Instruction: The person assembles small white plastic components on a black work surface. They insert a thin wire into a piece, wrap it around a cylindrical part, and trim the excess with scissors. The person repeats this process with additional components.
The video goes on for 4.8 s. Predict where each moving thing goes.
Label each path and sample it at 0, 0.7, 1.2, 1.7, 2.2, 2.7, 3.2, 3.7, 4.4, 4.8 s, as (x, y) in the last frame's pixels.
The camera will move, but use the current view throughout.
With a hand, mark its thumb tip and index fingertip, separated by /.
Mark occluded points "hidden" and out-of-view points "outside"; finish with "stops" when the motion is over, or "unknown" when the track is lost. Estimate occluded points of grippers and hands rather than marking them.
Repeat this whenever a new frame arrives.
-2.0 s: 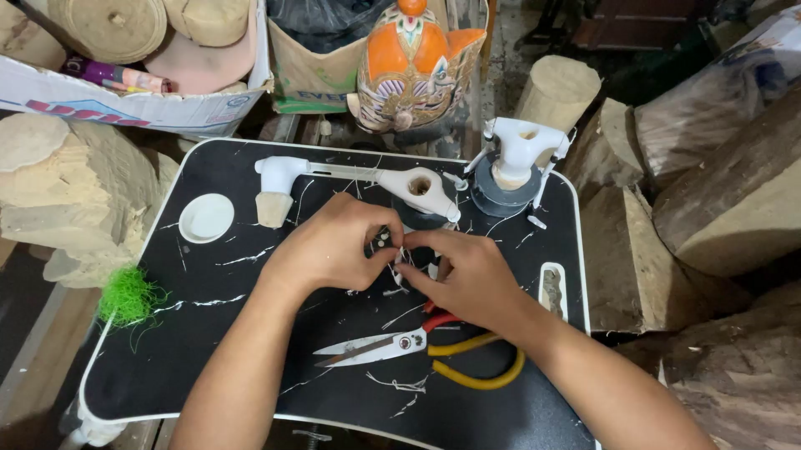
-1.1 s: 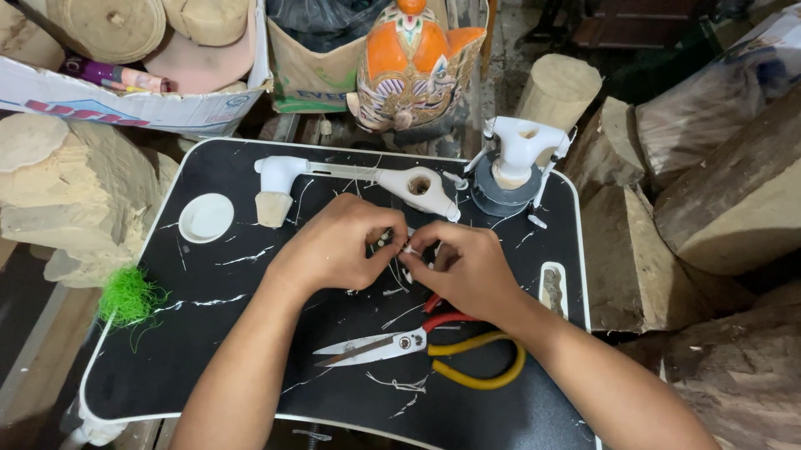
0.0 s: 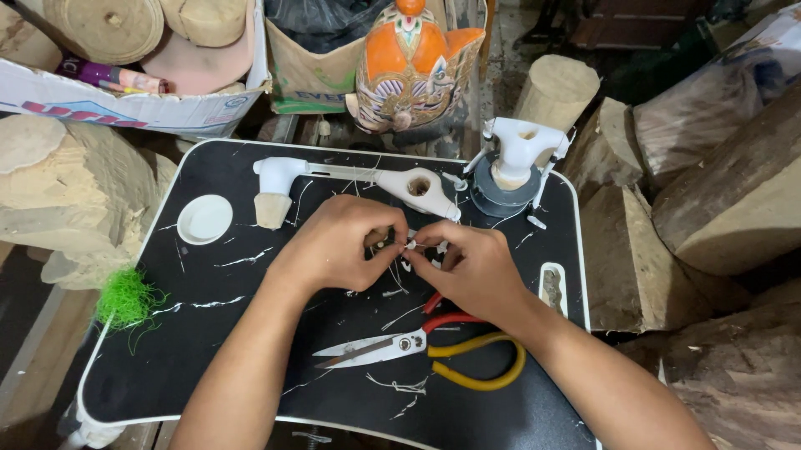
scissors with red and yellow handles: (413, 342) (413, 342) (413, 342) (413, 342) (413, 342) (413, 342) (413, 342) (400, 356) stops
left hand: (397, 250)/(394, 245) (399, 259)/(407, 262) (405, 254)/(403, 251) stops
right hand: (414, 258)/(419, 244) (489, 361)/(426, 319) unknown

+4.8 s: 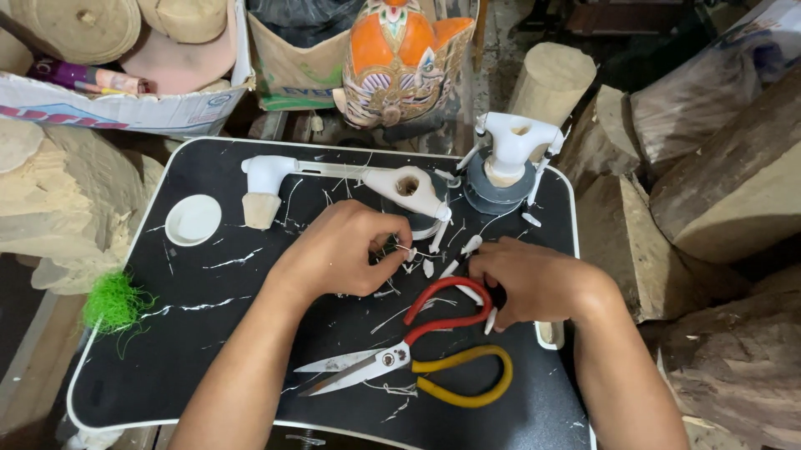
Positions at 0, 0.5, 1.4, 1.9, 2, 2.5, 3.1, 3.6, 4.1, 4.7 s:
white cylindrical stick piece: (471, 294) (471, 294) (463, 300) (468, 290) (477, 286) (475, 269) (422, 275) (413, 265) (426, 263) (418, 273)
left hand: (401, 259)/(399, 253) (402, 259)/(398, 253) (402, 259)/(398, 255) (403, 259)/(399, 255) (403, 258)/(399, 254) (404, 256)/(404, 256) (408, 254)/(416, 248) (395, 221)/(417, 219) (390, 213)/(422, 206) (357, 190)/(400, 198)
right hand: (499, 332)/(486, 291) (493, 319)/(482, 291) (495, 299)/(480, 290) (496, 302)/(498, 298) (494, 301)/(496, 297) (487, 281)/(493, 275) (417, 269)/(423, 257) (409, 256)/(418, 248) (418, 253)/(429, 247) (405, 263)/(414, 258)

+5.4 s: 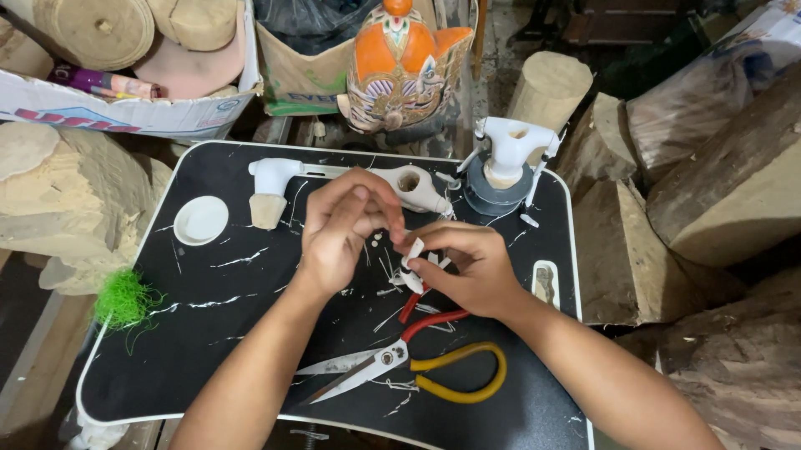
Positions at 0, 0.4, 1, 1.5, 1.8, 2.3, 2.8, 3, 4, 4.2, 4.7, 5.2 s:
white cylindrical stick piece: (412, 256) (425, 250) (418, 259) (370, 257) (390, 226) (392, 221) (376, 209) (372, 205) (383, 219) (397, 230) (387, 220) (386, 219)
left hand: (361, 188)/(399, 197) (368, 202)/(389, 202) (422, 242)/(414, 234) (393, 212)/(400, 220) (421, 240)/(422, 218) (422, 226)/(433, 220) (413, 211)/(419, 208) (408, 202)/(412, 199) (419, 219)/(421, 222) (435, 233)/(438, 238) (424, 217)/(429, 216) (425, 214)/(429, 212)
right hand: (404, 263)/(406, 256) (412, 261)/(416, 252) (415, 261)/(421, 249) (423, 239)/(419, 233) (434, 240)/(456, 218) (425, 248)/(454, 220) (422, 253)/(452, 229) (423, 254)/(451, 232) (427, 254)/(430, 236) (420, 247)/(421, 248) (430, 244)/(433, 258) (432, 247)/(437, 262)

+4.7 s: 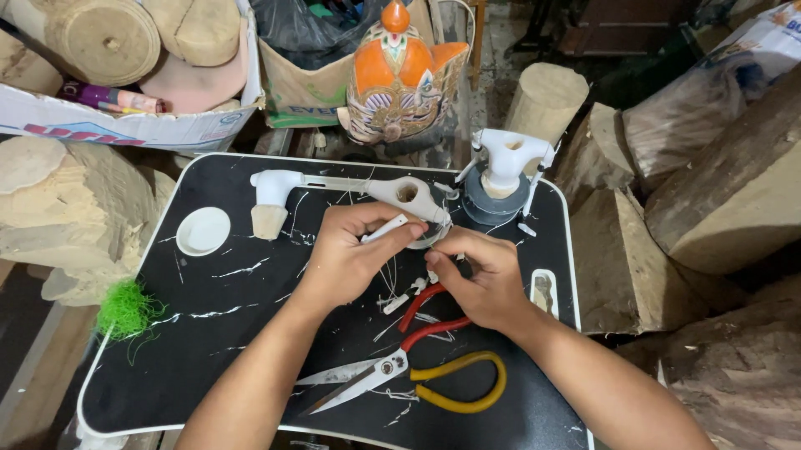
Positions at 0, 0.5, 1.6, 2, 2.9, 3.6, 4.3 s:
left hand: (421, 225)/(426, 224) (422, 222)/(426, 220) (426, 227)/(430, 221) (421, 232)/(423, 221) (430, 230)/(421, 217) (418, 223)/(419, 219) (426, 223)/(413, 198)
right hand: (428, 251)/(430, 265) (430, 254)/(435, 269) (439, 240)/(446, 220) (437, 242)/(444, 221) (435, 239)/(445, 220) (432, 244)/(441, 226) (434, 237)/(445, 219)

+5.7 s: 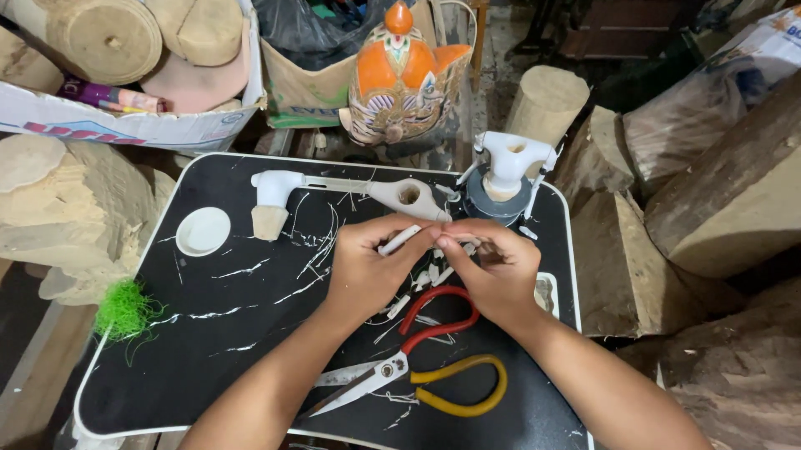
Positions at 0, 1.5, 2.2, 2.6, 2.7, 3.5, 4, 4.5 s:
left hand: (442, 227)/(445, 222) (438, 229)/(443, 220) (433, 230)/(439, 221) (440, 229)/(446, 222) (440, 230)/(445, 224) (438, 239)/(438, 229) (443, 237)/(451, 229) (444, 245)/(450, 232)
right hand: (442, 242)/(448, 224) (440, 239)/(445, 229) (434, 241)/(440, 233) (432, 243)/(437, 234) (431, 244)/(437, 235) (443, 238)/(446, 238) (443, 241)/(446, 242) (443, 244)/(446, 248)

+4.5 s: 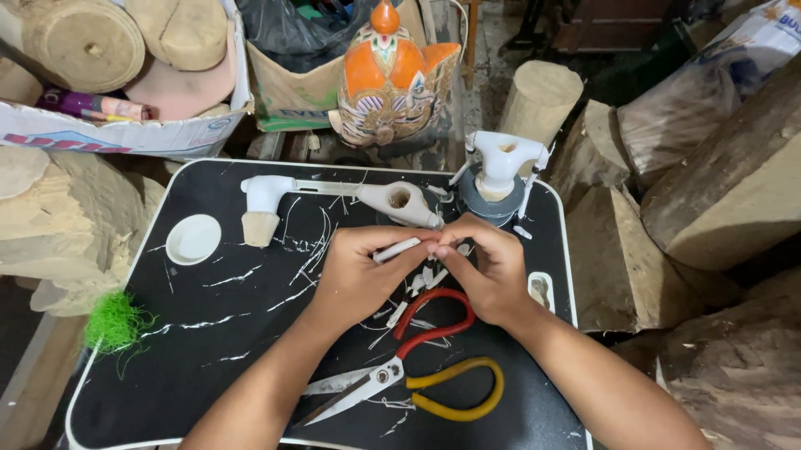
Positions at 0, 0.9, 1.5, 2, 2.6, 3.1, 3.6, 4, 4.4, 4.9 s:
white cylindrical stick piece: (397, 249) (394, 241) (394, 242) (394, 242) (404, 244) (422, 242) (390, 231) (400, 237) (410, 235) (417, 241)
left hand: (435, 245)/(440, 232) (433, 246)/(432, 240) (430, 242)/(431, 236) (427, 241)/(431, 236) (409, 235)/(440, 224) (428, 244)/(443, 208) (392, 221)/(404, 212) (409, 231)/(412, 225) (420, 233)/(427, 226) (429, 237)/(435, 226)
right hand: (434, 244)/(437, 248) (431, 246)/(434, 247) (429, 241)/(432, 239) (432, 240)/(434, 238) (442, 234)/(443, 236) (447, 234)/(449, 237) (451, 231)/(454, 232) (450, 230)/(453, 231) (449, 231)/(450, 234) (443, 233)/(447, 236)

